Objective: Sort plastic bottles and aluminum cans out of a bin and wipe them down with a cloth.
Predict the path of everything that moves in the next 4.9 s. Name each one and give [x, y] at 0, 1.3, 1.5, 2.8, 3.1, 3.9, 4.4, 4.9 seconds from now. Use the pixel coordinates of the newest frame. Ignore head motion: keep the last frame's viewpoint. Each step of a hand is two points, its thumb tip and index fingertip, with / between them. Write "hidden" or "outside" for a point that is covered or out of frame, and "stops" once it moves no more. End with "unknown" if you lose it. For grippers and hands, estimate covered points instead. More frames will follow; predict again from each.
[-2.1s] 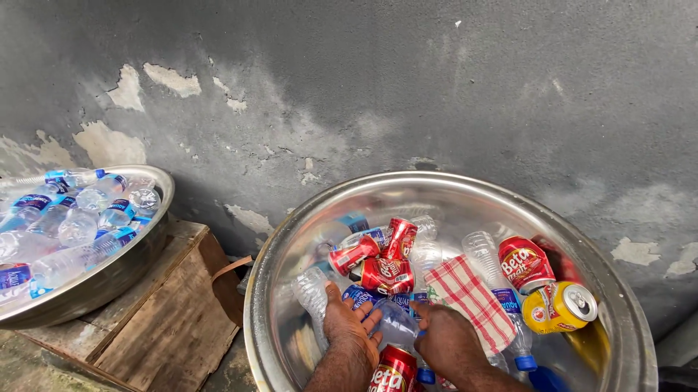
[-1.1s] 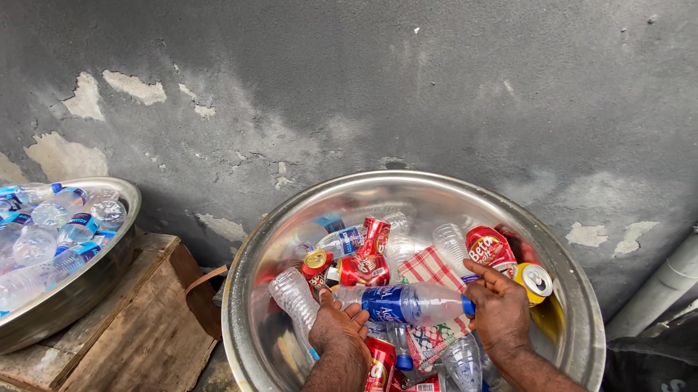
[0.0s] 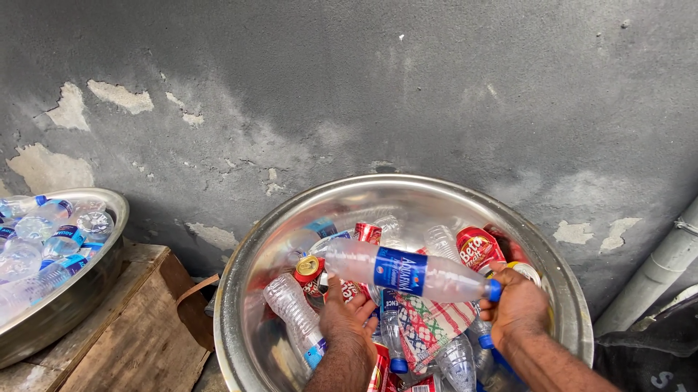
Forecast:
clear Aquafina bottle with dark blue label: [411, 273] [394, 293] [391, 292] [413, 321] [408, 325] hidden hidden [411, 304]
red and white checkered cloth: [433, 318] [429, 273] [430, 277] [412, 275] [403, 272] [417, 263] [407, 277] [407, 263]
left hand: [323, 284]/[348, 303] [373, 271]/[372, 278] [376, 272]/[372, 280] [380, 268]/[404, 300] [377, 273]/[399, 304] unknown
right hand: [497, 276]/[489, 266] [435, 276]/[430, 256] [453, 269]/[445, 261] [409, 269]/[432, 260] [406, 267]/[447, 255] [414, 261]/[435, 240] [405, 290]/[409, 273] [425, 247]/[414, 253]

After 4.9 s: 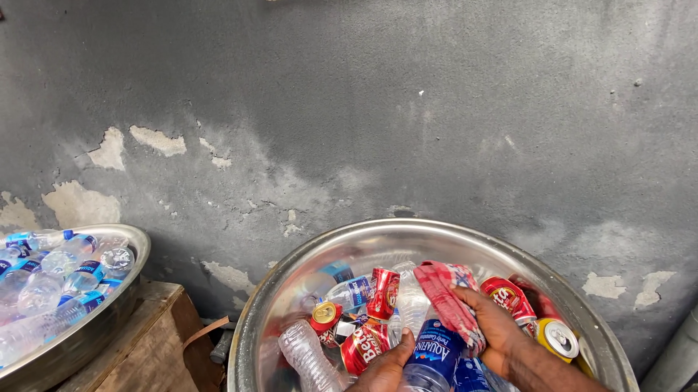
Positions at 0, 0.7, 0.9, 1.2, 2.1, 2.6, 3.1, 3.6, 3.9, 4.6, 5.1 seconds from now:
clear Aquafina bottle with dark blue label: [434, 351] [434, 365] [429, 371] [433, 369] [427, 369] [418, 342] [432, 362] [409, 336] [390, 318] [388, 318] [396, 328]
red and white checkered cloth: [452, 301] [442, 303] [431, 310] [441, 315] [419, 323] [420, 335] [427, 325] [420, 351] [427, 357] [442, 336] [457, 336]
left hand: [408, 336]/[416, 342] [411, 325]/[425, 357] [414, 328]/[423, 356] [412, 318]/[422, 354] [406, 317]/[428, 327] [399, 321]/[414, 330] [406, 308]/[430, 319] [378, 298]/[413, 310] [363, 301]/[396, 325] [374, 293]/[395, 329] [373, 298]/[394, 314]
right hand: [451, 290]/[439, 295] [442, 300]/[438, 305] [431, 309]/[429, 314] [440, 305]/[435, 307] [420, 323]/[418, 329] [418, 329]/[423, 333] [427, 321]/[431, 324] [415, 340]/[420, 330] [437, 339]/[438, 349] [451, 327]/[450, 354] [469, 321]/[468, 346]

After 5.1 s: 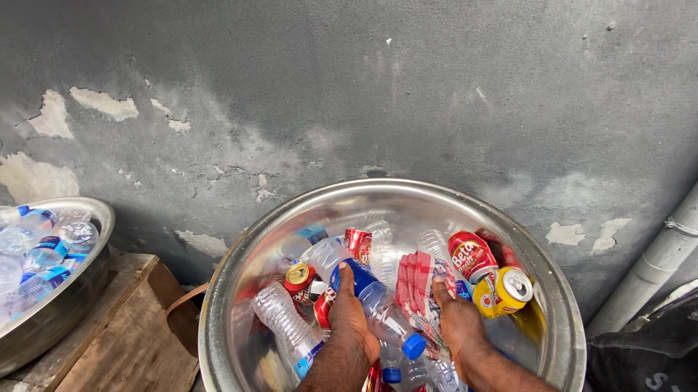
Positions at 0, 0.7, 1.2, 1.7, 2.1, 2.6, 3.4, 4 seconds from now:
clear Aquafina bottle with dark blue label: [364, 292] [374, 300] [428, 292] [502, 286] [594, 335] outside outside outside
red and white checkered cloth: [423, 296] [415, 329] [415, 329] [415, 329] [415, 329] [415, 329] hidden hidden
left hand: [339, 264]/[363, 279] [348, 270]/[372, 285] [349, 284]/[414, 274] [401, 265]/[486, 264] [476, 278]/[565, 301] [605, 347]/outside outside outside
right hand: [436, 280]/[436, 304] [433, 283]/[430, 279] [512, 258]/[470, 269] [612, 278]/[549, 279] outside/[651, 341] outside outside outside

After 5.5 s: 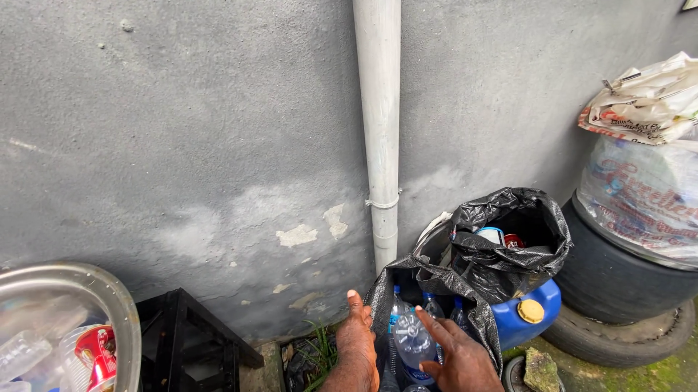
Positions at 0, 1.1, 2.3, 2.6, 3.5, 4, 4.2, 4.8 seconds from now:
clear Aquafina bottle with dark blue label: [417, 388] [447, 367] [444, 370] [443, 368] [429, 374] stops
left hand: [348, 293]/[367, 315] [373, 305]/[384, 320] [395, 314]/[401, 326] [392, 314]/[399, 325] [373, 315]/[384, 334] [352, 312]/[394, 340] [338, 312]/[386, 336] [313, 385]/outside
right hand: [420, 369]/[415, 306] [458, 377]/[465, 356] [463, 378]/[459, 361] [460, 373]/[455, 355] [477, 391]/[492, 371] [504, 359]/[480, 373] [506, 357]/[477, 370] outside

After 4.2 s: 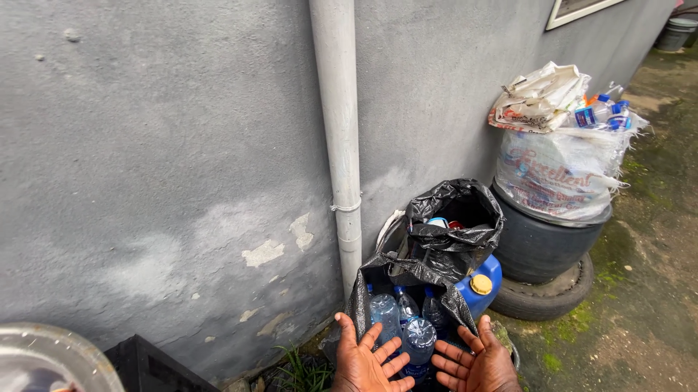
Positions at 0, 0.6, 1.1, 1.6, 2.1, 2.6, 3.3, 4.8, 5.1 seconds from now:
left hand: [334, 315]/[379, 329] [331, 387]/[384, 382] outside outside unknown
right hand: [487, 315]/[462, 336] [507, 341]/[473, 362] [497, 379]/outside outside outside outside outside outside outside

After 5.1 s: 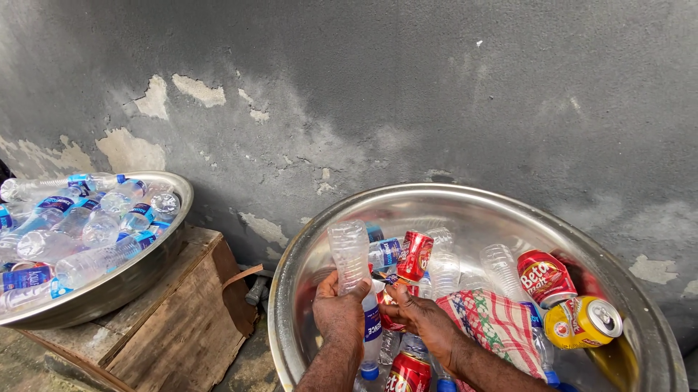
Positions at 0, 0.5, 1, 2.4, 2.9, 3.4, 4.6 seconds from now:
red and white checkered cloth: [491, 330] [472, 337] [497, 315] [478, 312] [480, 298] [490, 292] [512, 287]
clear ribbed bottle with two-tone blue label: [360, 294] [400, 281] [415, 281] [455, 300] [463, 315] [470, 321] [468, 326]
left hand: [366, 285]/[349, 274] [403, 262]/[387, 255] [410, 257]/[395, 254] [435, 263]/[450, 276] [448, 271]/[451, 292] [449, 276]/[464, 297] [459, 280]/[449, 314]
right hand: [406, 284]/[388, 293] [454, 291]/[458, 278] [515, 306]/[511, 279] [485, 286]/[485, 271] [475, 276]/[486, 272] [484, 262]/[487, 261] [516, 262]/[511, 252]

